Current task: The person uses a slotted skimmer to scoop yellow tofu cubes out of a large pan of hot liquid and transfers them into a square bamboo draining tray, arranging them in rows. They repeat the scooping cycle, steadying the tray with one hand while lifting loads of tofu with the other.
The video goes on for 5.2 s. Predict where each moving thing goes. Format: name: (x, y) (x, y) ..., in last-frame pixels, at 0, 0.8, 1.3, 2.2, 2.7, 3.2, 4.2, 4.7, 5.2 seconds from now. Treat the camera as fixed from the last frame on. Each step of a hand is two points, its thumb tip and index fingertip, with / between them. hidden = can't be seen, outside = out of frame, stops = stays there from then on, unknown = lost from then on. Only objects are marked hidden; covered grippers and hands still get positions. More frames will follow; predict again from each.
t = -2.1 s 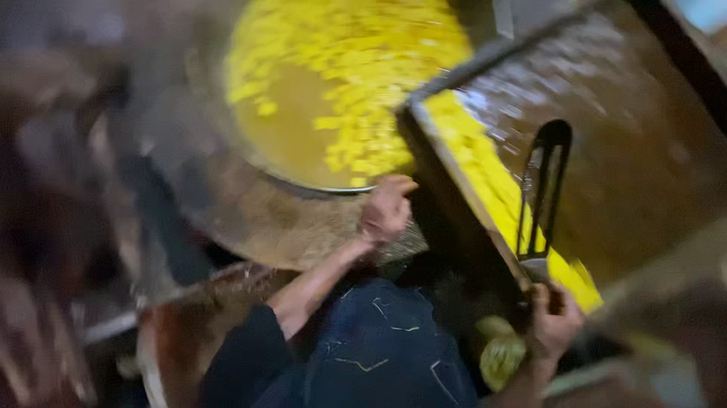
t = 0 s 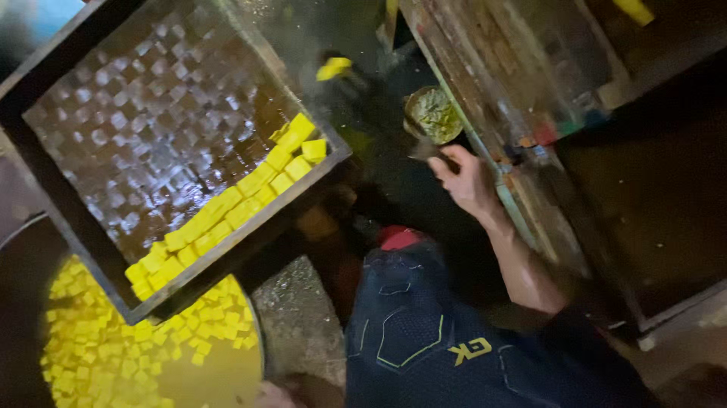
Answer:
black slotted skimmer: (392, 119) (207, 145) (217, 306) (186, 326) (207, 322) (204, 345) (115, 283) (148, 170) (164, 145)
scoopful of yellow tofu cubes: hidden hidden hidden (170, 332) (203, 324) (195, 352) (93, 294) (140, 211) (153, 207)
right hand: (433, 164)/(442, 161) (288, 172)/(289, 164) (229, 294)/(240, 277) (208, 320)/(220, 311) (224, 310)/(236, 296) (205, 347)/(215, 331) (165, 252)/(173, 239) (195, 161)/(200, 144) (214, 135)/(211, 119)

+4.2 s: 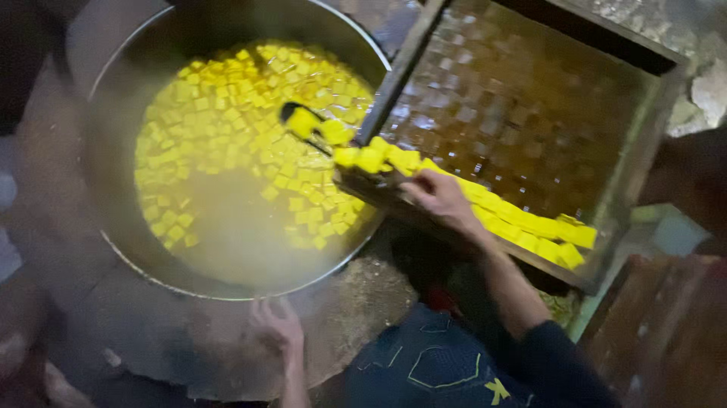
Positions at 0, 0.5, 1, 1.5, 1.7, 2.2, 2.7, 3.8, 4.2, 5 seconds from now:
black slotted skimmer: (352, 152) (459, 135) (486, 138) (499, 174) (491, 158) (467, 134) (368, 116) (204, 190) (195, 193) (239, 164)
scoopful of yellow tofu cubes: (332, 136) (415, 138) (415, 142) (414, 142) (420, 143) (404, 135) stops
scoopful of yellow tofu cubes: hidden hidden hidden hidden hidden hidden hidden (172, 184) (166, 186) (217, 151)
left hand: (284, 298)/(270, 297) (317, 246)/(306, 240) (392, 131)/(400, 112) (407, 132)/(414, 120) (401, 137)/(410, 118) (296, 237)/(292, 219) (277, 289)/(264, 280) (311, 287)/(293, 283) (308, 288)/(292, 285) (300, 291)/(287, 285)
right hand: (404, 188)/(409, 183) (487, 173)/(499, 168) (515, 178)/(526, 169) (532, 214)/(543, 204) (518, 201)/(530, 191) (495, 175)/(507, 165) (418, 178)/(425, 166) (225, 193)/(239, 189) (217, 198)/(231, 201) (258, 177)/(270, 177)

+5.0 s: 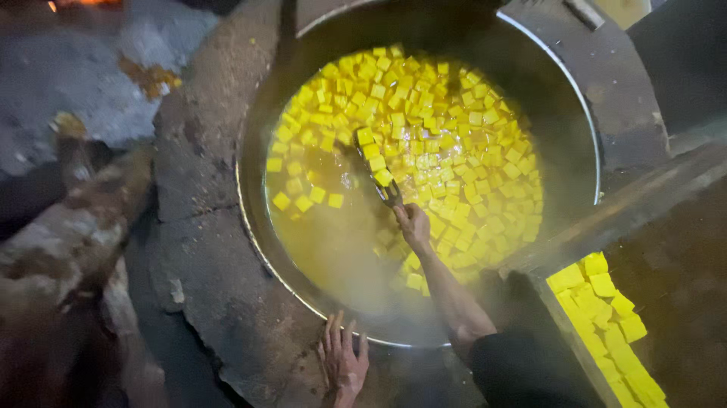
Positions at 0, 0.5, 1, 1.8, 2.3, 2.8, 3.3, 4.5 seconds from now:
black slotted skimmer: (382, 178) (501, 232) (650, 387) outside (434, 257) (362, 222) (319, 215) (479, 206)
scoopful of yellow tofu cubes: (374, 156) (503, 208) (657, 377) (657, 396) stops
scoopful of yellow tofu cubes: hidden hidden hidden hidden hidden hidden (299, 201) (471, 164)
left hand: (362, 336)/(351, 319) (336, 326)/(326, 318) (420, 320)/(418, 310) (570, 328)/(585, 307) (357, 315)/(336, 298) (372, 336)/(354, 318) (371, 340)/(353, 322) (343, 329)/(327, 313)
right hand: (392, 203)/(399, 206) (540, 305)/(538, 293) outside outside (461, 301)/(457, 311) (369, 229)/(383, 234) (345, 225)/(354, 226) (505, 279)/(497, 276)

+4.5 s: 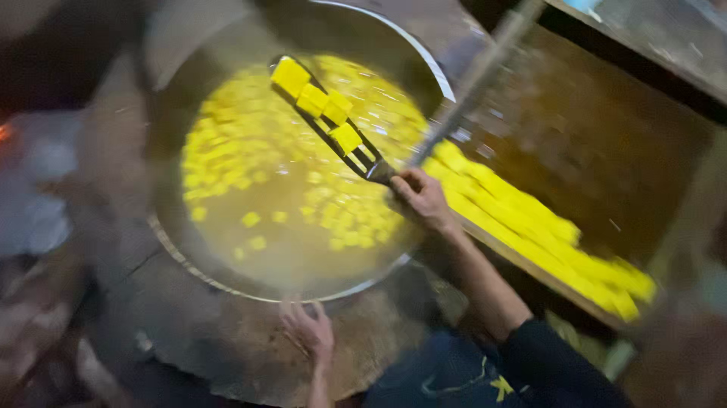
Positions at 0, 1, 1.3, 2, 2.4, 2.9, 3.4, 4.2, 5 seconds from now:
black slotted skimmer: (346, 135) (669, 259) (690, 277) (605, 213) (333, 215) (315, 190) (393, 158) (717, 334) (668, 218)
scoopful of yellow tofu cubes: (320, 104) (588, 246) (590, 253) (603, 243) (603, 243) (603, 243) (603, 243) (598, 266) (608, 244)
yellow tofu cube: hidden hidden hidden hidden hidden (289, 166) (355, 107) (639, 264) hidden
left hand: (315, 301)/(296, 295) (490, 235)/(486, 223) (548, 219)/(562, 197) (405, 263)/(401, 250) (348, 279)/(329, 269) (362, 294)/(344, 286) (340, 300)/(326, 293) (577, 246)/(585, 227) (456, 252)/(455, 236)
right hand: (395, 181)/(393, 184) (726, 305)/outside outside (647, 277)/(659, 266) (370, 230)/(377, 240) (326, 200)/(337, 203) (444, 214)/(442, 211) (721, 400)/(724, 402) (677, 290)/(675, 288)

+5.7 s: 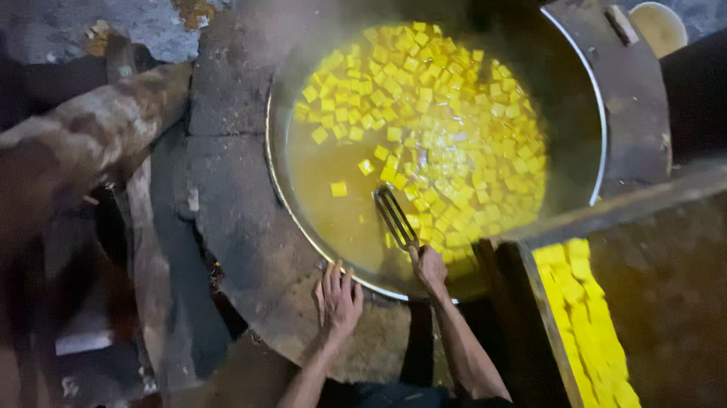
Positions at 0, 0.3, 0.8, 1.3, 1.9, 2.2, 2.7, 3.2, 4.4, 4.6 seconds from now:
black slotted skimmer: (399, 224) (370, 175) (356, 156) (393, 212) (418, 153) (520, 157) (611, 310) (619, 314) (482, 207) (403, 216)
scoopful of yellow tofu cubes: hidden (363, 160) (349, 139) (393, 199) (429, 122) (540, 109) (599, 261) (570, 254) (596, 266) (596, 266)
left hand: (358, 285)/(348, 267) (359, 300)/(350, 281) (354, 298)/(347, 280) (352, 294)/(344, 277) (343, 288)/(335, 272) (336, 280)/(327, 265) (359, 271)/(353, 259) (467, 295)/(471, 284) (363, 265)/(354, 248) (373, 274)/(359, 251)
right hand: (405, 242)/(418, 248) (369, 183)/(379, 190) (368, 188)/(371, 195) (399, 239)/(401, 249) (405, 180)/(409, 184) (499, 217)/(493, 216) (626, 356)/(631, 356) (612, 362)/(629, 369) (486, 280)/(481, 278) (418, 245)/(416, 257)

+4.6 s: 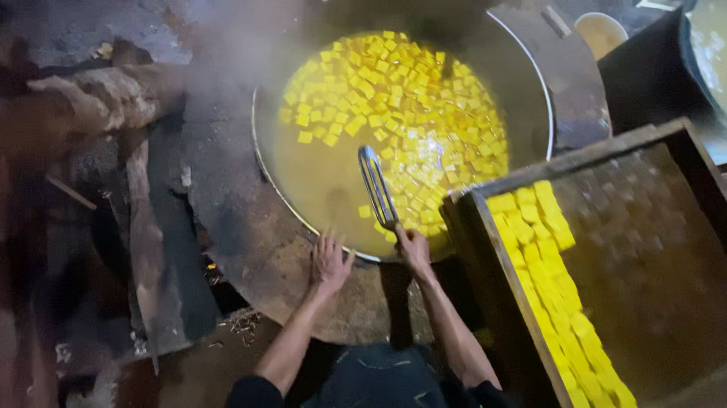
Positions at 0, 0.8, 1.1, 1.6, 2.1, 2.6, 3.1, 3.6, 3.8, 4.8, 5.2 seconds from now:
black slotted skimmer: (382, 196) (379, 150) (375, 138) (346, 147) (390, 180) (389, 100) (589, 304) (576, 309) (590, 311) (648, 406) (640, 388)
scoopful of yellow tofu cubes: hidden hidden hidden (333, 128) (387, 165) (384, 64) (577, 270) (564, 283) (563, 288) (551, 274) (545, 273)
left hand: (356, 249)/(342, 229) (360, 271)/(349, 256) (356, 282)/(353, 269) (354, 277)/(346, 265) (348, 272)/(341, 259) (335, 260)/(328, 243) (361, 265)/(344, 238) (405, 281)/(399, 261) (401, 283)/(394, 264) (585, 307)/(602, 306) (571, 282)/(582, 281)
right hand: (397, 222)/(397, 235) (388, 173)/(397, 181) (376, 148)/(388, 151) (361, 170)/(370, 173) (393, 190)/(402, 199) (413, 151)/(404, 160) (606, 354)/(613, 352) (589, 367)/(604, 366) (591, 367)/(605, 367) outside outside

